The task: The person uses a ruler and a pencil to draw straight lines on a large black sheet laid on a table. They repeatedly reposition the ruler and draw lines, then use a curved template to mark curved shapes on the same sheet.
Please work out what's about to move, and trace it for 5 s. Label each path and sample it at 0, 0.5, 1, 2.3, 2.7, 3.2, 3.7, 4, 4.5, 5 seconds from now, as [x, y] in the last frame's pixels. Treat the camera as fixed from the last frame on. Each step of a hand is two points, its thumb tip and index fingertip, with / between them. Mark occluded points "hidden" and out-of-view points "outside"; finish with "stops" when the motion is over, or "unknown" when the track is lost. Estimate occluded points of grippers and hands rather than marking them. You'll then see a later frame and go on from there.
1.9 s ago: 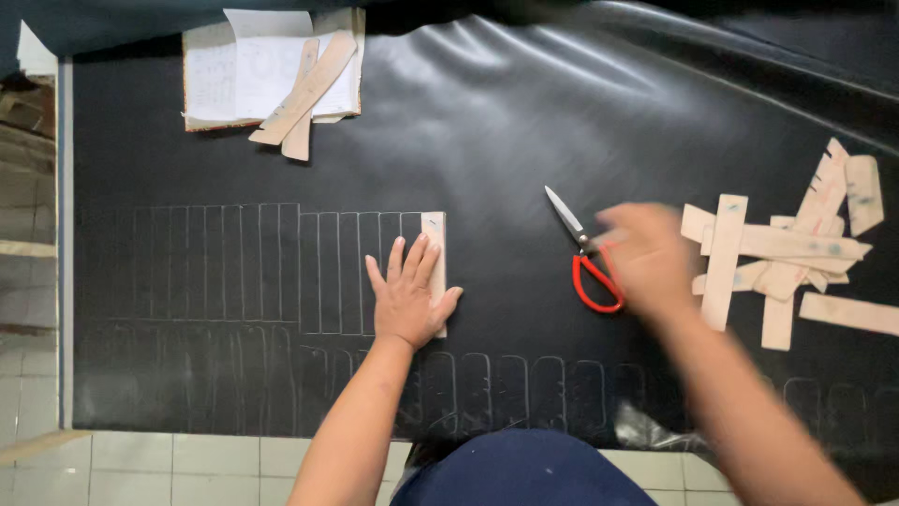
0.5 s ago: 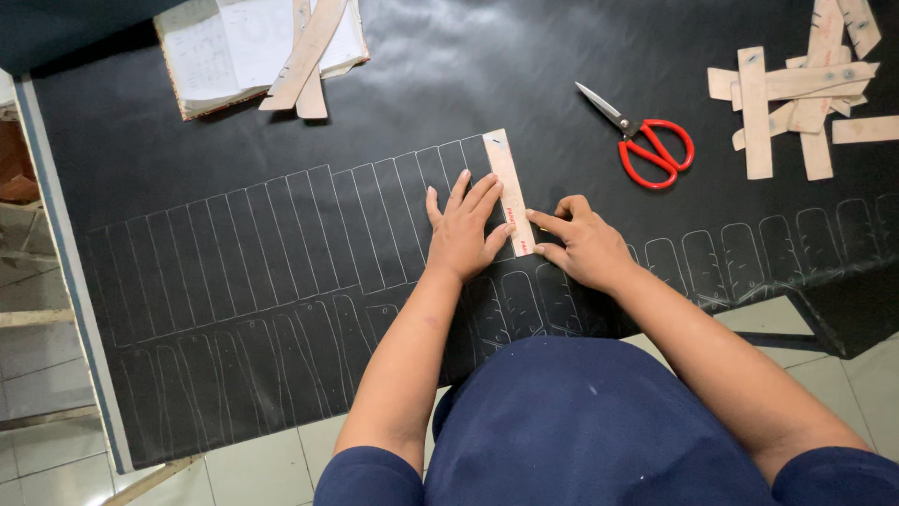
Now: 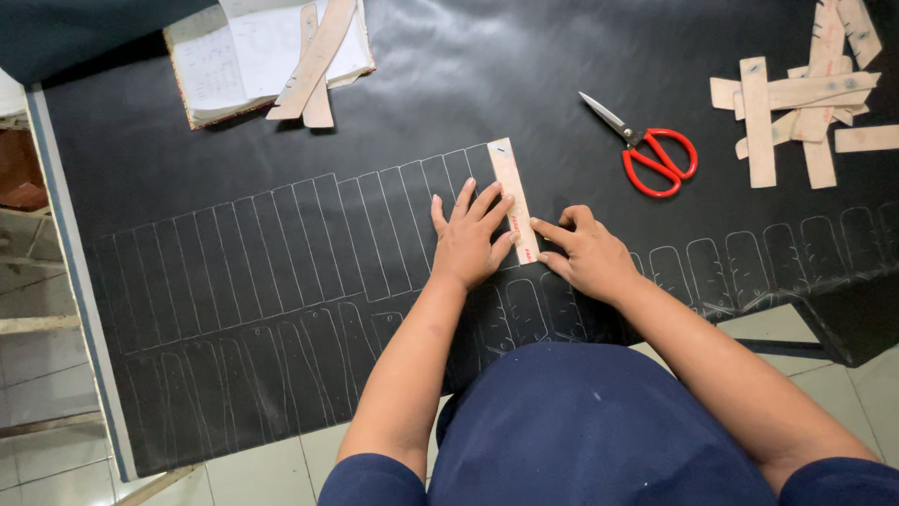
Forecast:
straight beige ruler strip with red print: [514, 201] [520, 208] [522, 213] [529, 223] [533, 230] [575, 243] [564, 231] [558, 230] stops
small thin yellowish pencil: hidden [533, 159] [506, 144] [558, 279] [567, 266] [578, 251] [588, 236] [578, 241] [582, 256] [581, 258]
left hand: [516, 235]/[510, 197] [521, 243]/[515, 203] [523, 244]/[518, 208] [530, 256]/[525, 220] [523, 256]/[509, 217] [521, 256]/[508, 224] [552, 259]/[544, 215] stops
right hand: [542, 261]/[534, 225] [534, 149]/[530, 146] [498, 130]/[496, 131] [562, 286]/[557, 279] [546, 255]/[529, 242] [580, 262]/[594, 233] [568, 244]/[577, 240] [562, 245]/[572, 237] [577, 291]/[567, 242] [577, 289]/[566, 241]

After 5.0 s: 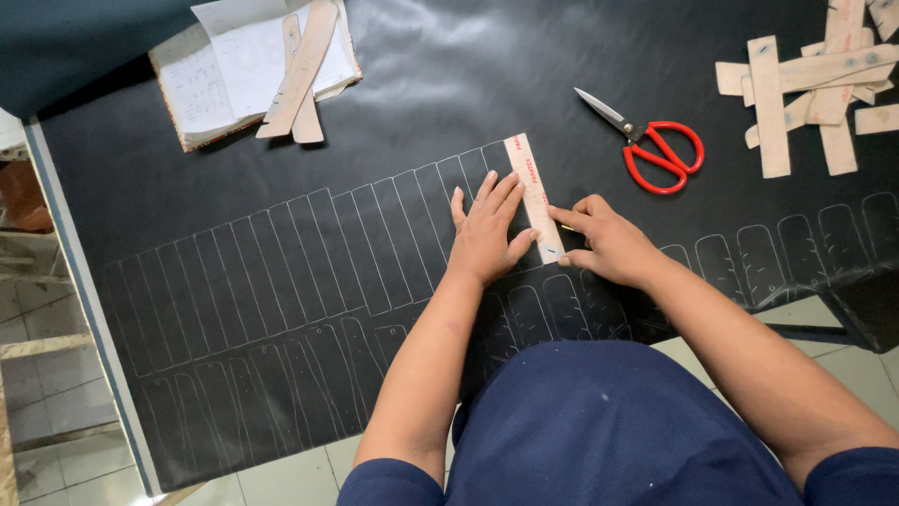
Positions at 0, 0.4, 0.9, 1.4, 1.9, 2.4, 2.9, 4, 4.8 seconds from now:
straight beige ruler strip with red print: [535, 198] [536, 200] [535, 201] [532, 196] [531, 193] [533, 196] [535, 199] [560, 196] [559, 196]
small thin yellowish pencil: [566, 228] [558, 191] [519, 128] [528, 118] [563, 235] [571, 255] hidden [592, 239] [592, 240]
left hand: [535, 236]/[522, 186] [536, 237]/[535, 198] [535, 237]/[533, 198] [532, 233]/[530, 194] [532, 232]/[528, 193] [534, 235]/[530, 195] [538, 245]/[530, 191] [561, 243]/[550, 186] [561, 243]/[551, 190]
right hand: [563, 265]/[548, 210] [561, 189]/[554, 185] [514, 112]/[510, 113] [520, 105]/[522, 105] [568, 238]/[566, 232] [577, 262]/[574, 256] [587, 246]/[586, 240] [583, 259]/[581, 224] [583, 260]/[579, 227]

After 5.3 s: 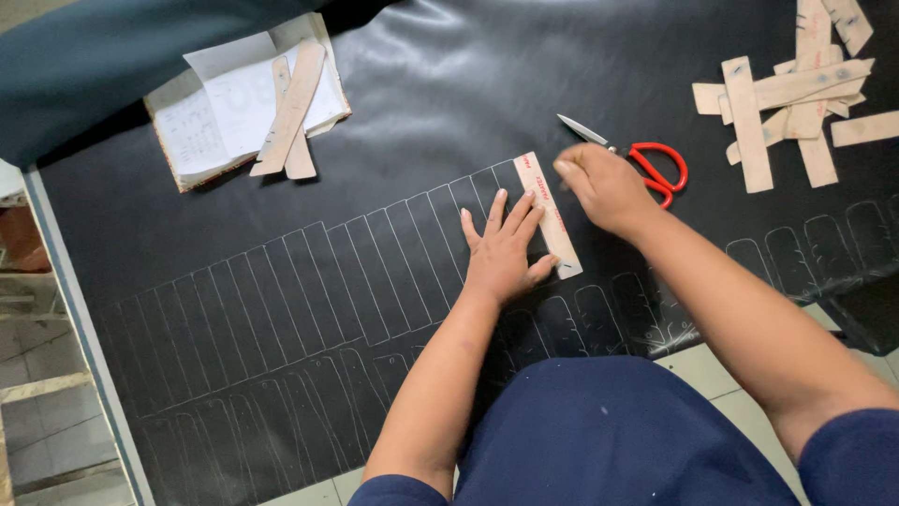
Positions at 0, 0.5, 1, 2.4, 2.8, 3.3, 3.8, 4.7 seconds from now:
straight beige ruler strip with red print: [548, 215] [546, 213] [539, 206] [543, 210] [545, 212] [559, 212] [615, 202] [573, 211]
red-handled scissors: [625, 157] [625, 157] [625, 157] [617, 156] [666, 84] [688, 77] stops
small thin yellowish pencil: [556, 207] [521, 144] hidden hidden hidden hidden hidden [607, 228]
left hand: [554, 263]/[539, 207] [551, 260]/[546, 214] [546, 257]/[541, 208] [548, 248]/[525, 196] [554, 250]/[525, 197] [553, 251]/[526, 210] [556, 251]/[534, 204] [577, 249]/[561, 205]
right hand: [559, 166]/[558, 164] [514, 129]/[515, 130] [538, 157]/[538, 155] [625, 188]/[640, 148] [689, 102]/[709, 82] [569, 199]/[548, 184] [619, 228]/[640, 217] [596, 244]/[586, 219]

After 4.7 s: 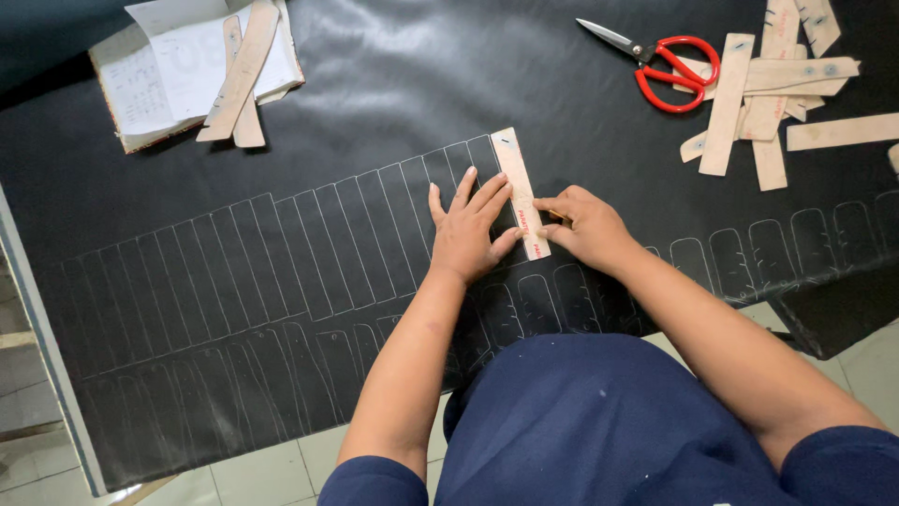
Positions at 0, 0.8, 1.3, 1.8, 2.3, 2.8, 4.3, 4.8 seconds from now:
straight beige ruler strip with red print: [521, 194] [524, 196] [522, 197] [521, 197] [522, 198] [521, 196] [548, 192] [546, 192]
small thin yellowish pencil: [553, 214] [556, 216] [555, 217] [532, 145] [501, 128] [517, 125] [582, 235] [580, 237]
left hand: [522, 233]/[509, 187] [527, 236]/[511, 190] [527, 239]/[515, 189] [528, 242]/[517, 191] [529, 243]/[518, 191] [529, 241]/[517, 190] [548, 241]/[537, 183] [547, 241]/[539, 187]
right hand: [541, 230]/[534, 202] [547, 237]/[537, 206] [548, 235]/[538, 206] [540, 127]/[535, 131] [499, 113]/[498, 116] [516, 126]/[517, 124] [574, 254]/[572, 222] [571, 257]/[567, 224]

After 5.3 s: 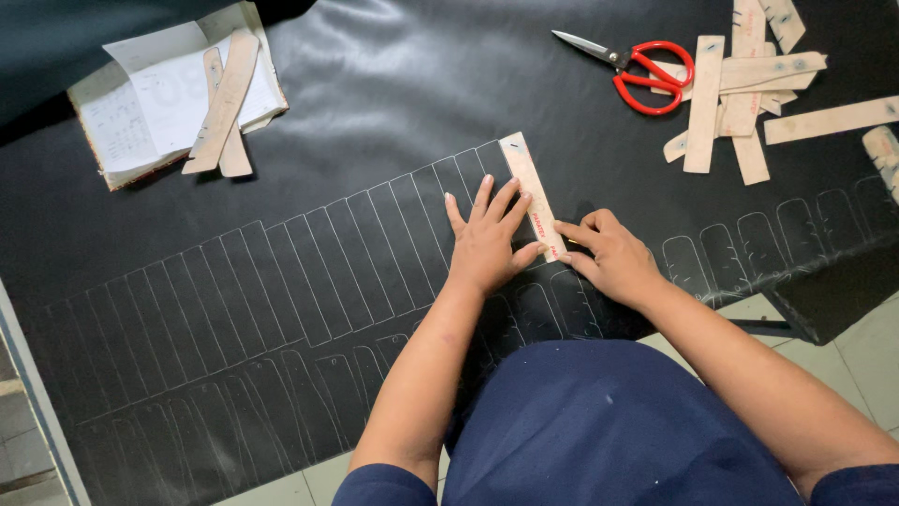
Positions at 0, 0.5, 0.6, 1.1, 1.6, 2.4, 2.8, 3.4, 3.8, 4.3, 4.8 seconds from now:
straight beige ruler strip with red print: [534, 197] [532, 195] [532, 196] [532, 195] [530, 194] [531, 194] [539, 192] [556, 188] stops
small thin yellowish pencil: [573, 239] [557, 190] [550, 157] [507, 127] [525, 125] [570, 254] [592, 233] [595, 235] [596, 237] [591, 207] [587, 176]
left hand: [544, 250]/[528, 196] [540, 249]/[526, 193] [540, 248]/[526, 192] [540, 248]/[526, 191] [539, 247]/[525, 189] [539, 246]/[523, 191] [548, 244]/[529, 187] [563, 241]/[546, 182] [565, 242]/[545, 184] stops
right hand: [565, 260]/[558, 228] [565, 196]/[557, 188] [555, 158]/[548, 155] [508, 111]/[504, 115] [525, 129]/[525, 127] [575, 260]/[571, 255] [592, 239]/[587, 232] [585, 252]/[581, 221] [585, 254]/[581, 223] unknown

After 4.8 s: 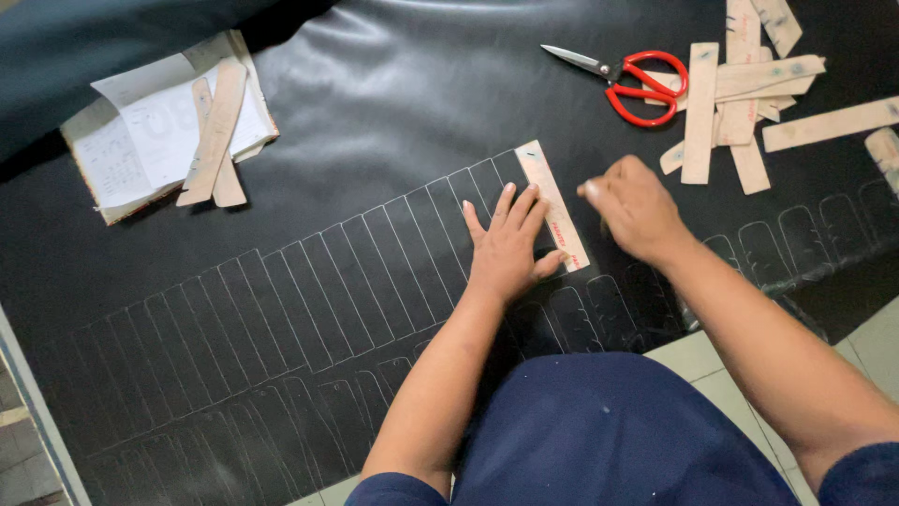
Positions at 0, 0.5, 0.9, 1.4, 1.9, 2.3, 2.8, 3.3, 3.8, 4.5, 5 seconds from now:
straight beige ruler strip with red print: [552, 205] [552, 207] [551, 205] [549, 203] [549, 200] [548, 201] [574, 191] stops
small thin yellowish pencil: [583, 190] [527, 138] [543, 132] [585, 230] [594, 259] [603, 244] [614, 226] [611, 228] [611, 229] [608, 229] [590, 143]
left hand: [562, 258]/[545, 202] [559, 261]/[554, 211] [559, 260]/[552, 211] [557, 256]/[551, 208] [559, 253]/[550, 205] [556, 252]/[538, 195] [582, 242]/[562, 186] stops
right hand: [590, 193]/[583, 190] [529, 123]/[525, 129] [542, 121]/[542, 123] [591, 233]/[586, 228] [602, 265]/[597, 260] [599, 247]/[598, 246] [608, 253]/[600, 216] [604, 252]/[593, 215] [604, 254]/[592, 215] [603, 254]/[591, 216] [596, 149]/[589, 145]

